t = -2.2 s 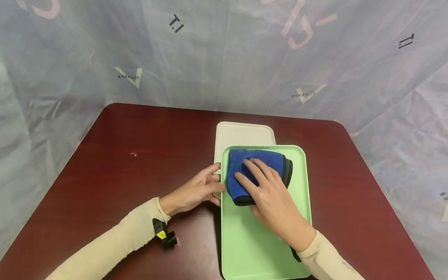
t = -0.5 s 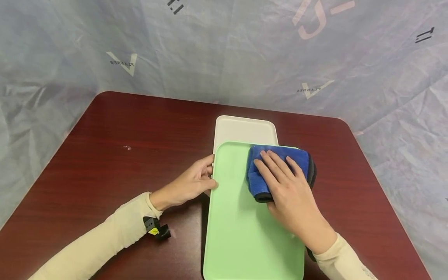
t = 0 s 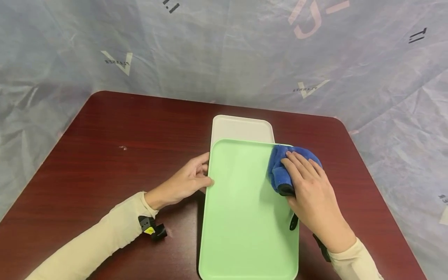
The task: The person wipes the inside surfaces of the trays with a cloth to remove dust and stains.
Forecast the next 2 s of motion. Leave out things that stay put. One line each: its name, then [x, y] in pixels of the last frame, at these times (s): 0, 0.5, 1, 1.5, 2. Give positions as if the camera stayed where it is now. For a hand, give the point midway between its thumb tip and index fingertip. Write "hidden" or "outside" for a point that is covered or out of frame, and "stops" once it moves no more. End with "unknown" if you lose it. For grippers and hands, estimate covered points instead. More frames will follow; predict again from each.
blue cloth with black trim: hidden [295, 179] [293, 180] [271, 178] [248, 175]

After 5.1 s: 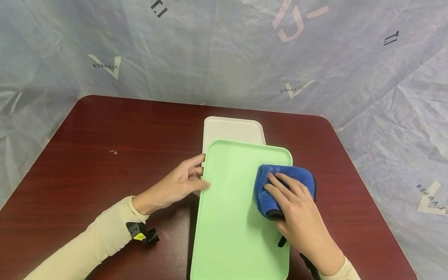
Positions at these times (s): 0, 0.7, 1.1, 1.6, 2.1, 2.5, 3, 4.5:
blue cloth with black trim: [283, 189] [250, 183] [239, 181] [239, 186] [261, 186] [283, 187] [288, 187] [247, 185]
right hand: [275, 197] [240, 192] [229, 192] [229, 198] [253, 195] [274, 196] [288, 196] [238, 194]

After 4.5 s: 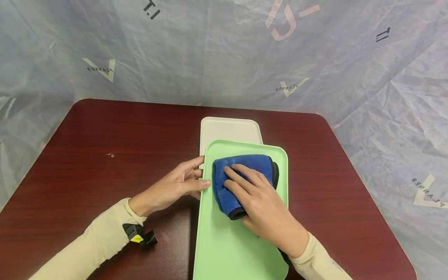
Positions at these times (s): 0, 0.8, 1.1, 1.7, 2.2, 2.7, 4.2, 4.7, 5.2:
blue cloth with black trim: [244, 184] [237, 188] [249, 188] [284, 190] [288, 190] [285, 193] [236, 196] [245, 193] [278, 192]
right hand: [235, 193] [226, 201] [240, 199] [279, 197] [285, 198] [279, 202] [225, 209] [235, 206] [272, 201]

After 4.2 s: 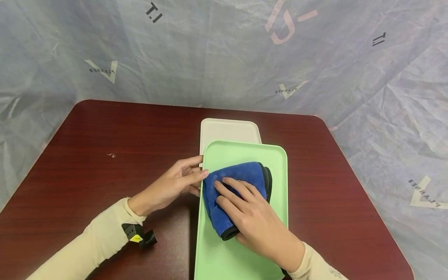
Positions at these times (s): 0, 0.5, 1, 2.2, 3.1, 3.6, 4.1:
blue cloth with black trim: [236, 196] [245, 193] [278, 192] [281, 197] [239, 194] [235, 201] [244, 200]
right hand: [226, 208] [236, 205] [272, 201] [277, 205] [228, 206] [226, 213] [236, 211]

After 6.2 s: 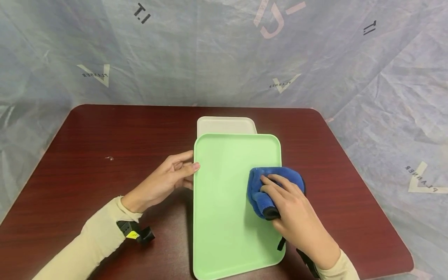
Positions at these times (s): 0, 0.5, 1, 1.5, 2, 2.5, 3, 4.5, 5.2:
blue cloth with black trim: [275, 191] [255, 193] [232, 194] [229, 193] [231, 198] [250, 197] [273, 193] [271, 190] [229, 195]
right hand: [271, 200] [249, 203] [226, 205] [217, 199] [217, 206] [236, 203] [262, 199] [264, 196] [218, 204]

